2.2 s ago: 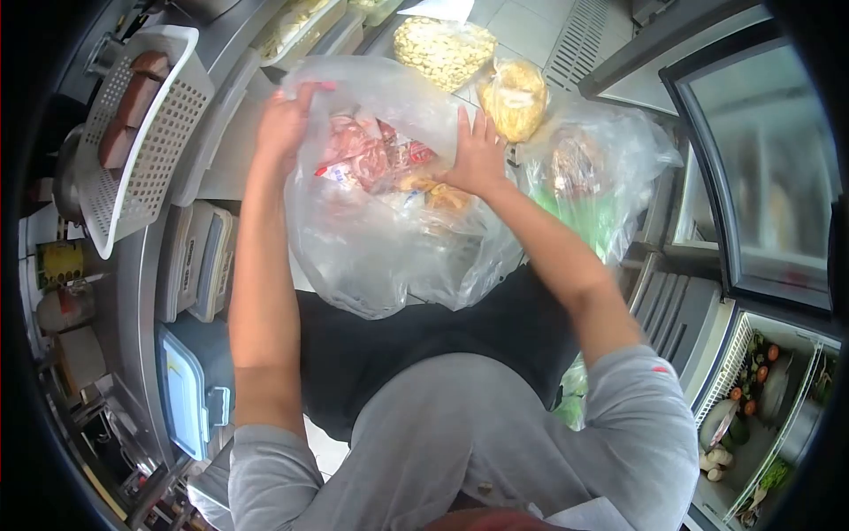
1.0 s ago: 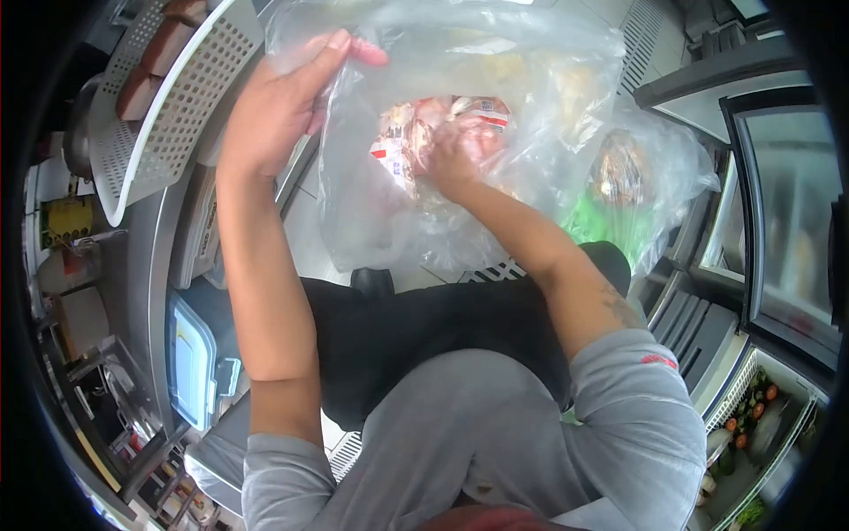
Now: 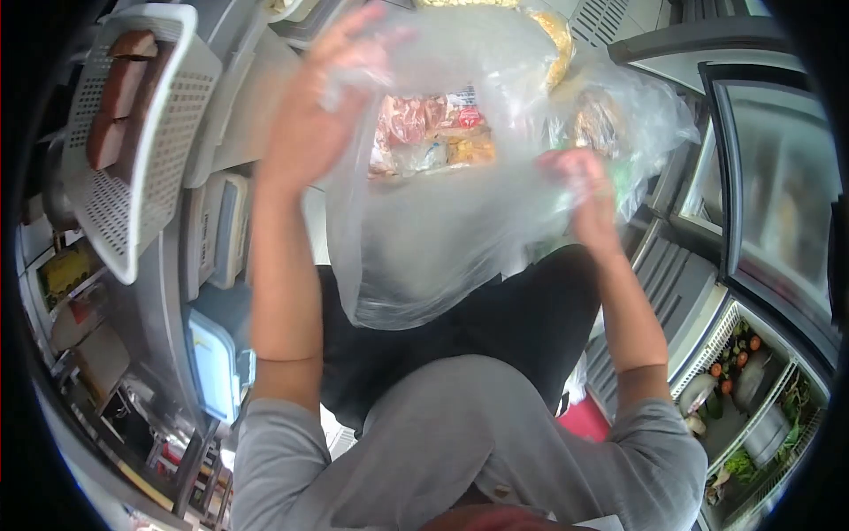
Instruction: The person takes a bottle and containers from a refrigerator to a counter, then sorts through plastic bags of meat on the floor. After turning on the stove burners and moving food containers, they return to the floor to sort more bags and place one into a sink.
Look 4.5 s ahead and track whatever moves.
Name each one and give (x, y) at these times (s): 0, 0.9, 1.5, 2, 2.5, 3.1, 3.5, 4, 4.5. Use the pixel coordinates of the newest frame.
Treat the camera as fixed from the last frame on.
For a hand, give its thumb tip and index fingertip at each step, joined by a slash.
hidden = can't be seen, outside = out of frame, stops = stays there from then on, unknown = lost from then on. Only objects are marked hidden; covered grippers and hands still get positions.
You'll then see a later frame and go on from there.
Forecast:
large clear plastic bag of meat: (438, 159) (386, 267) (375, 286) (360, 441) (378, 514) (359, 511) (363, 470) (368, 485) (369, 514)
small knotted bag of white packets: hidden hidden (448, 455) (448, 455) (448, 455) (448, 455) (448, 455) (429, 498) outside
left hand: (384, 69)/(401, 36) (501, 433)/(499, 409) outside outside outside outside (455, 470)/(462, 467) (431, 505)/(431, 506) outside
right hand: (556, 170)/(545, 169) (471, 305)/(441, 301) (428, 291)/(434, 289) (378, 448)/(388, 443) (365, 514)/(373, 514) (326, 514)/(327, 511) (333, 485)/(334, 481) (338, 496)/(339, 491) (343, 517)/(342, 513)

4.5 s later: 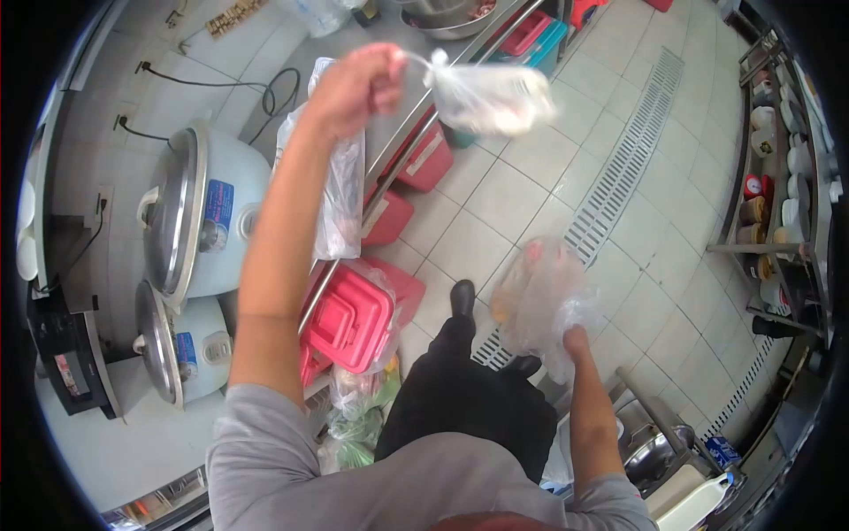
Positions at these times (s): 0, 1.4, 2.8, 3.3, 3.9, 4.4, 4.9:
large clear plastic bag of meat: (541, 295) (518, 312) (520, 302) (490, 294) (491, 288) (523, 285) (517, 274)
small knotted bag of white packets: (494, 98) (393, 57) stops
plastic-wrapped white tofu blocks: hidden hidden hidden (529, 270) (528, 274) (527, 278) (563, 386)
left hand: (397, 68)/(392, 72) (520, 306)/(517, 292) (483, 324)/(472, 318) (484, 271)/(484, 269) (474, 284)/(474, 282) (475, 273)/(476, 276) (504, 390)/(494, 346)
right hand: (567, 334)/(567, 334) (566, 379)/(563, 377) (544, 294)/(551, 289) (525, 296)/(531, 290) (509, 266)/(516, 263) (538, 294)/(537, 292) (573, 394)/(571, 394)

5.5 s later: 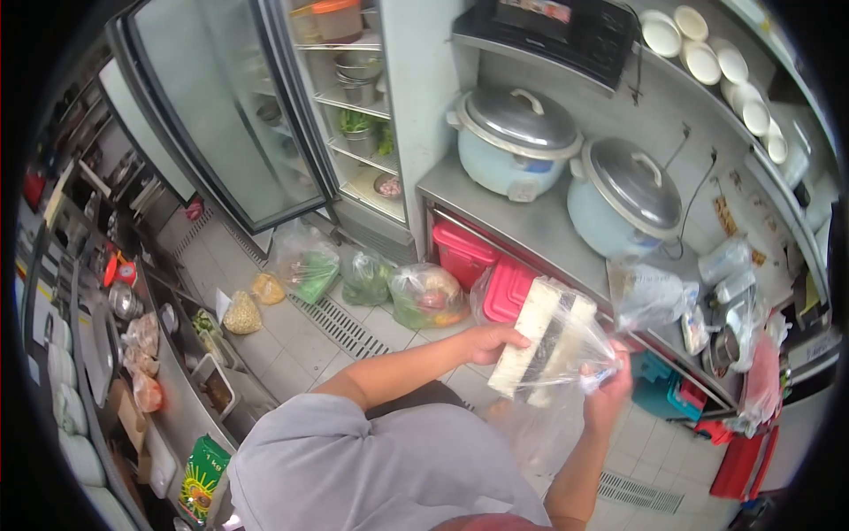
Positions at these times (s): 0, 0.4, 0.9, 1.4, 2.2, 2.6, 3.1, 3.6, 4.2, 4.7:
plastic-wrapped white tofu blocks: (547, 342) (444, 314) (343, 175) (318, 50) (334, 43) (307, 95) (281, 122) (265, 126) (250, 135) (263, 112)
tall translucent container with orange lid: (337, 19) (337, 19) (337, 19) (337, 19) (337, 19) (337, 19) (334, 17) (300, 25) (304, 66) (314, 66)
left hand: (526, 345)/(542, 337) (430, 298)/(450, 304) (328, 164)/(354, 167) (294, 46)/(312, 38) (316, 38)/(337, 33) (285, 94)/(311, 86) (257, 123)/(280, 116) (242, 124)/(268, 116) (229, 131)/(255, 122) (242, 108)/(265, 101)
right hand: (582, 366)/(597, 358) (469, 297)/(479, 293) (318, 191)/(346, 135) (301, 51)/(308, 46) (320, 43)/(326, 31) (290, 55)/(309, 33) (322, 11)/outside (295, 24)/(307, 12) (300, 73)/(310, 61) (260, 87)/(277, 67)

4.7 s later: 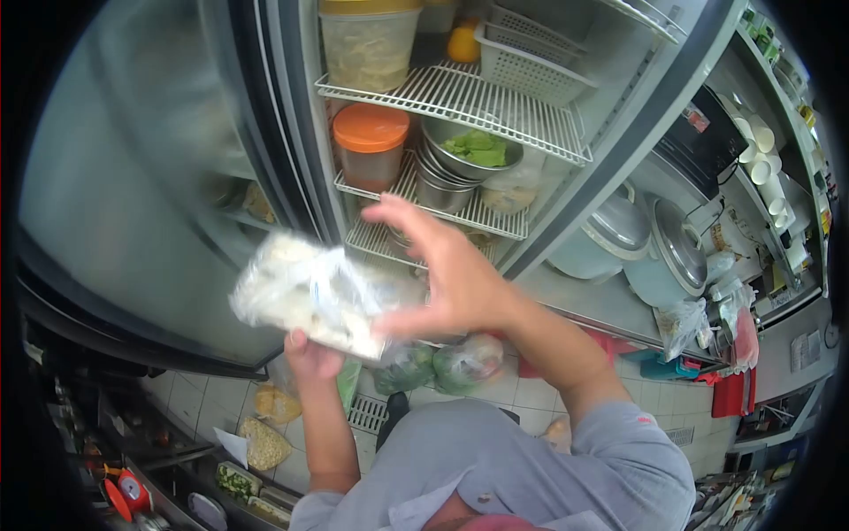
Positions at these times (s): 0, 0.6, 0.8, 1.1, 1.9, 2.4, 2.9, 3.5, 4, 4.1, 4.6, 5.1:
plastic-wrapped white tofu blocks: (325, 297) (516, 92) stops
steel bowl of chopped greens: (472, 146) (472, 146) (472, 146) (472, 146) (471, 149) (533, 251) (557, 41) stops
steel bowl of carrot slices: hidden hidden hidden hidden hidden (454, 158) (448, 155) (453, 144) (455, 149) (462, 149) (360, 244) (321, 282)
left hand: (299, 332)/(313, 263) (546, 111)/(557, 119) (465, 195)/(469, 171) (372, 200)/(375, 187) (392, 185)/(391, 165) (427, 179)/(431, 154) (431, 175)/(424, 164) (435, 146)/(429, 137) (441, 151)/(438, 129) (422, 161)/(416, 123) (345, 279)/(338, 265) (312, 330)/(307, 315)
right hand: (374, 292)/(382, 197) (569, 131)/(557, 82) (565, 138)/(558, 100) (557, 126)/(542, 87) (488, 180)/(507, 160) (565, 291)/(581, 282) (577, 66)/(601, 63) (510, 161)/(522, 139) (477, 163)/(485, 150) (485, 168)/(496, 158) (425, 213)/(442, 170) (372, 302)/(373, 244)

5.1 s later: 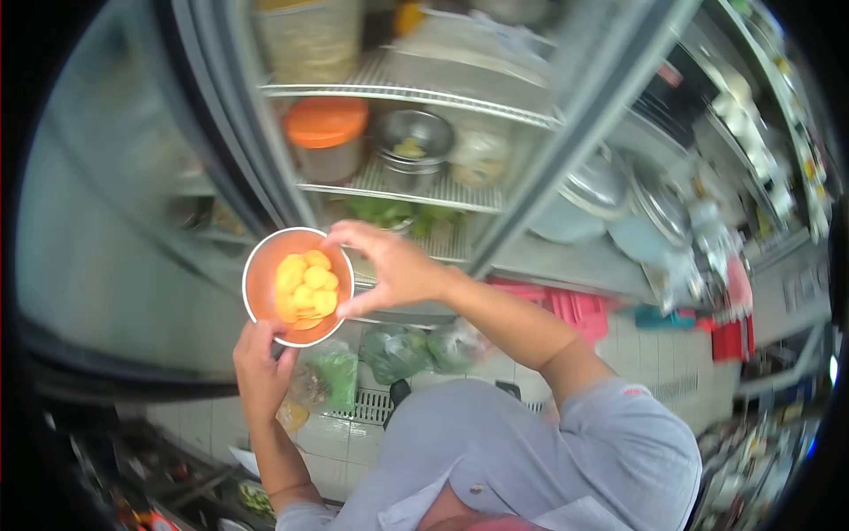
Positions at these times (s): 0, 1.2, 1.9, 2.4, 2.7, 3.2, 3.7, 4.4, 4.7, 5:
steel bowl of carrot slices: (299, 287) (609, 248) stops
round orange plastic tub: hidden hidden hidden (401, 96) (422, 119) (526, 269) (577, 267) (592, 265) (598, 276) (618, 300)
left hand: (294, 342)/(285, 328) (301, 144)/(302, 156) (306, 348)/(314, 348) (322, 294)/(330, 292) (351, 270)/(358, 269) (303, 199)/(309, 199) (303, 128)/(304, 148) (308, 160)/(317, 176) (475, 287)/(469, 291) (576, 283)/(568, 288)
right hand: (346, 305)/(338, 244) (493, 262)/(497, 238) (364, 61)/(375, 54) (432, 68)/(422, 69) (467, 102)/(461, 102) (569, 269)/(569, 271) (597, 275)/(593, 282) (599, 278)/(596, 277) (606, 292)/(601, 291) (624, 320)/(620, 317)

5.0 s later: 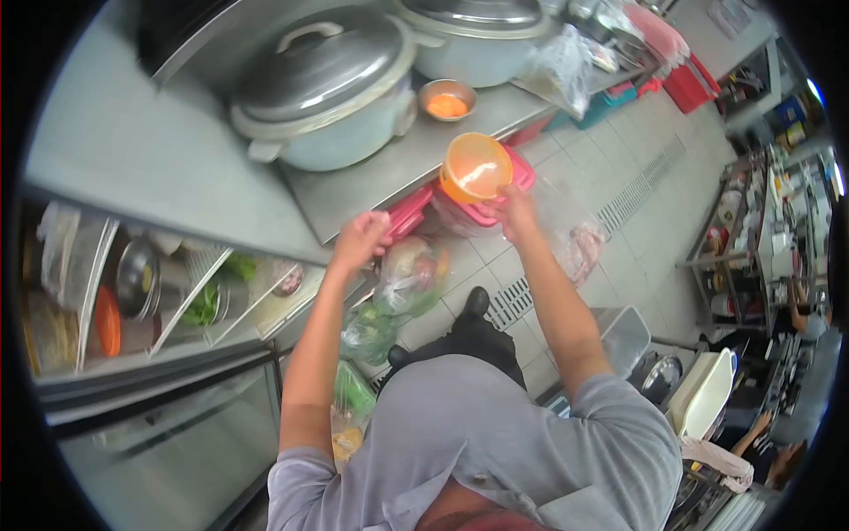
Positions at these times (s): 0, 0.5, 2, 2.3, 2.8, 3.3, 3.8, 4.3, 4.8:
steel bowl of carrot slices: (447, 101) (447, 103) (722, 176) (712, 144) (716, 104) (722, 94) (736, 106) (761, 151) (774, 188)
round orange plastic tub: (476, 169) (599, 239) (740, 247) (731, 199) (726, 144) (734, 136) (756, 154) (773, 179) (782, 199)
left hand: (382, 213)/(387, 219) (446, 114)/(446, 131) (718, 170)/(717, 173) (708, 138)/(707, 141) (713, 97)/(712, 100) (719, 87)/(718, 88) (734, 98)/(733, 99) (760, 140)/(759, 141) (774, 179)/(772, 179)
right hand: (502, 187)/(497, 184) (612, 258)/(608, 257) (744, 261)/(740, 261) (735, 212)/(733, 213) (729, 156)/(726, 156) (736, 143)/(733, 145) (757, 157)/(755, 160) (772, 181)/(770, 182) (779, 199)/(776, 199)

